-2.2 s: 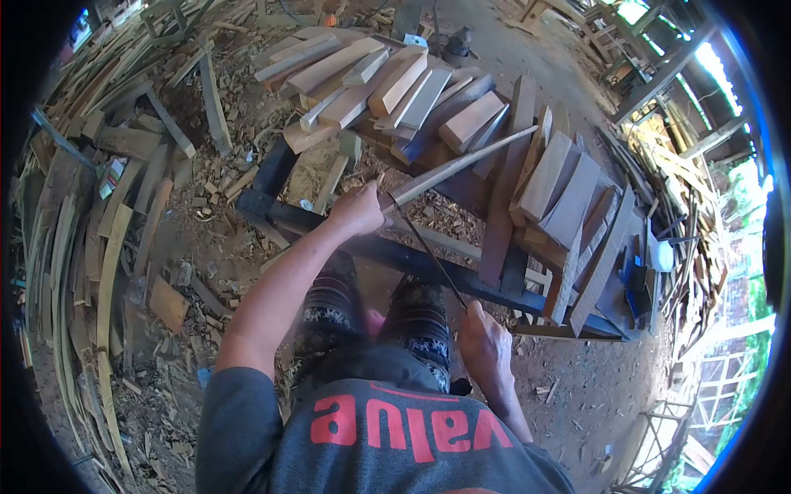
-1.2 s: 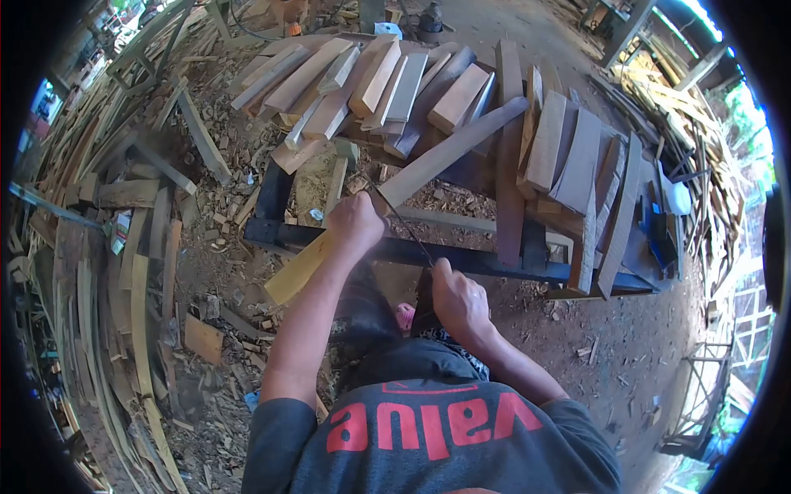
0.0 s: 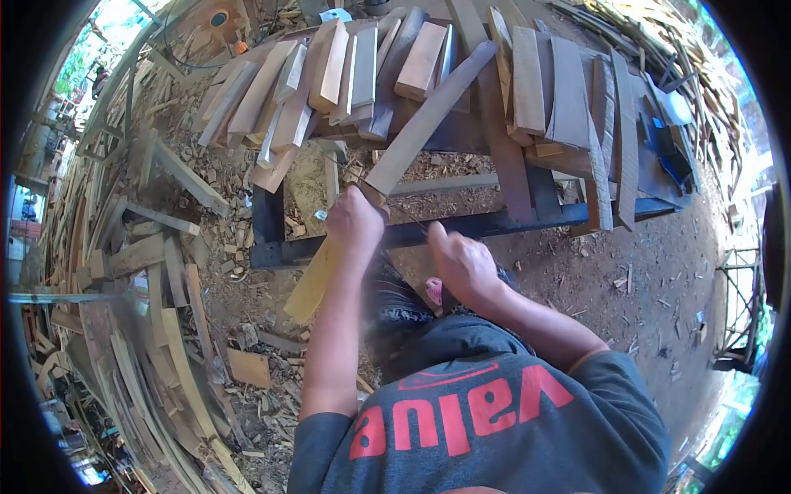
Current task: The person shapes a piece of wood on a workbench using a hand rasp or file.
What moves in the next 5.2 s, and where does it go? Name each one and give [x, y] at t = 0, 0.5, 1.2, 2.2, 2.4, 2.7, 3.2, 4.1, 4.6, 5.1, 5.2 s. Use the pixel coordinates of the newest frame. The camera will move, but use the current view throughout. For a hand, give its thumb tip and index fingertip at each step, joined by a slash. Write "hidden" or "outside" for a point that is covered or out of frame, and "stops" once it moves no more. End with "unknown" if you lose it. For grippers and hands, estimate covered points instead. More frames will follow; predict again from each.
thin metal hand rasp: [395, 207] [392, 201] [402, 208] [370, 187] [390, 200] [400, 207] [380, 192] [364, 182] [390, 200] [381, 195] [358, 177]
right hand: [438, 245]/[438, 240] [434, 244]/[437, 239] [438, 250]/[442, 245] [419, 232]/[422, 227] [432, 244]/[434, 237] [440, 251]/[442, 243] [426, 238]/[429, 233] [416, 228]/[419, 220] [430, 237]/[431, 226] [430, 238]/[429, 228] [417, 227]/[417, 217]

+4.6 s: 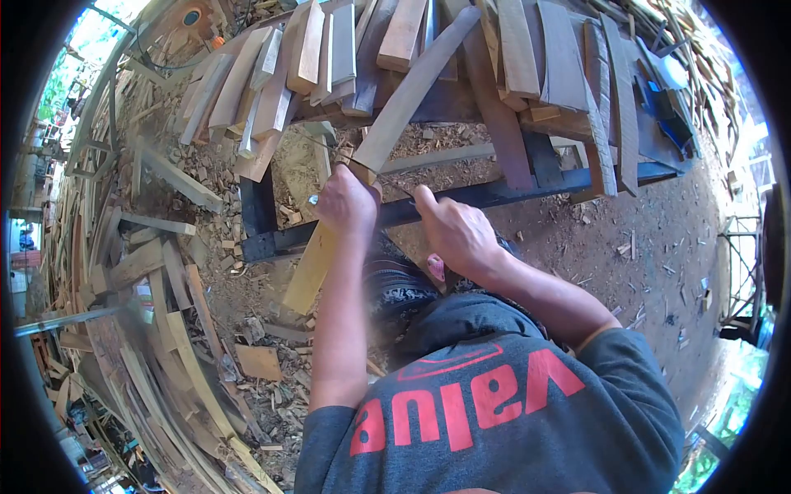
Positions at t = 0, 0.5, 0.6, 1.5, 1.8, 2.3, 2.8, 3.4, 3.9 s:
thin metal hand rasp: [379, 177] [370, 172] [344, 156] [366, 168] [346, 156] [366, 167] [385, 179] [345, 155] [375, 170]
right hand: [425, 212]/[426, 200] [426, 213]/[424, 203] [411, 203]/[410, 192] [423, 214]/[421, 202] [412, 204]/[408, 193] [425, 212]/[420, 202] [437, 222]/[432, 207] [411, 200]/[408, 189] [430, 213]/[425, 198]

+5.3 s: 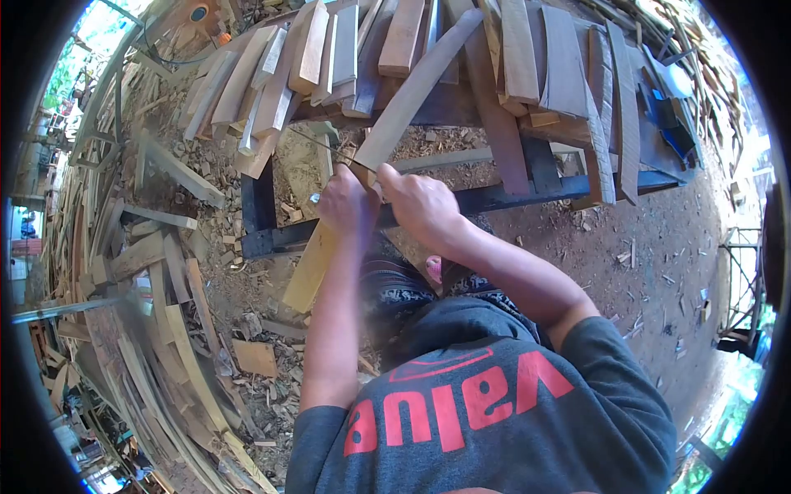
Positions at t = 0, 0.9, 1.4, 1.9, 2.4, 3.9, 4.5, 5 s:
thin metal hand rasp: [339, 152] [338, 150] [348, 158] [380, 177] [364, 168] [368, 168] [386, 177] [351, 158]
right hand: [408, 201]/[403, 187] [401, 194]/[398, 181] [405, 199]/[401, 188] [431, 214]/[428, 203] [420, 209]/[419, 198] [428, 212]/[425, 199] [441, 224]/[439, 214] [419, 209]/[415, 194]

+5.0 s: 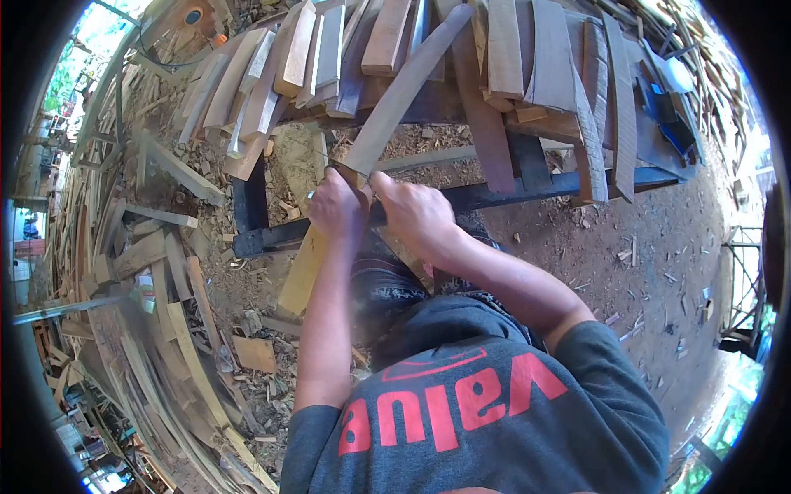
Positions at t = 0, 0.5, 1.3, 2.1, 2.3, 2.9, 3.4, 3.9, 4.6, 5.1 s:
thin metal hand rasp: [331, 159] [324, 155] [333, 160] [334, 163] [364, 180] [339, 164] [321, 155] [336, 163] [324, 155] [327, 157]
right hand: [400, 209]/[395, 194] [390, 199]/[387, 185] [400, 209]/[400, 195] [400, 209]/[396, 195] [416, 215]/[410, 202] [403, 209]/[401, 198] [388, 196]/[386, 185] [401, 202]/[395, 191] [390, 197]/[386, 185] [391, 196]/[387, 185]

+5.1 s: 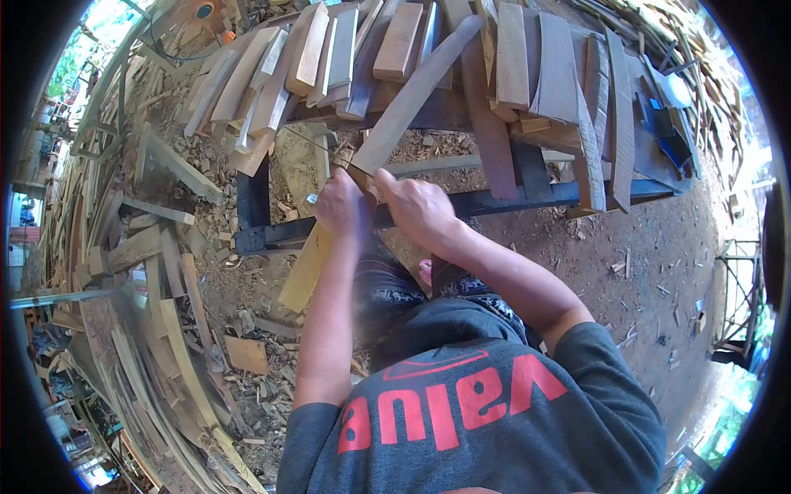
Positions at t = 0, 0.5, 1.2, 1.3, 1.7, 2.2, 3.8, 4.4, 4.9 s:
thin metal hand rasp: [337, 157] [360, 170] [336, 155] [351, 165] [351, 165] [344, 159] hidden hidden [361, 170]
right hand: [398, 198]/[395, 187] [417, 211]/[413, 200] [401, 201]/[400, 190] [409, 207]/[409, 195] [416, 214]/[413, 200] [408, 205]/[406, 195] unknown

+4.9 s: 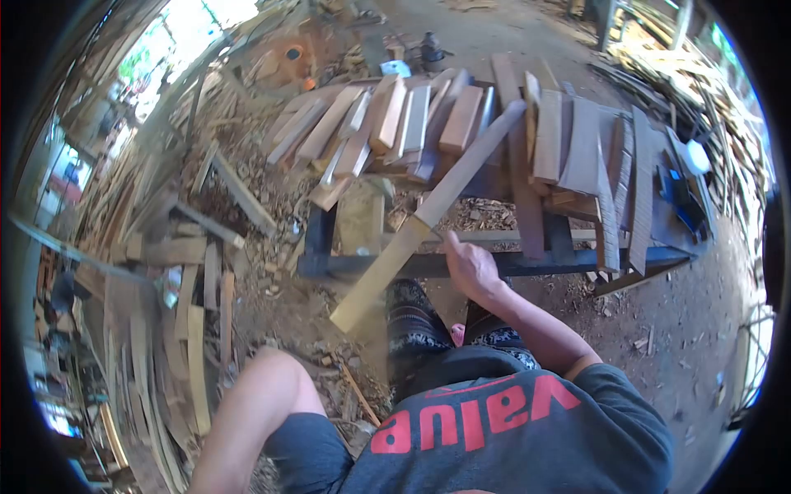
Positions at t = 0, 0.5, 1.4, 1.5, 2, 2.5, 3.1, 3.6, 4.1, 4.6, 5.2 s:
thin metal hand rasp: [423, 221] [419, 220] [422, 222] [431, 229] [426, 225] [403, 209] [427, 227] [420, 222] [403, 208] [407, 211] [420, 222]
right hand: [456, 253]/[455, 247] [454, 252]/[454, 247] [460, 260]/[462, 255] [466, 266]/[468, 259] [459, 260]/[465, 257] [454, 255]/[457, 250] [468, 270]/[472, 266] [460, 265]/[465, 260] [450, 252]/[455, 250] [455, 258]/[459, 252] [458, 261]/[464, 257]

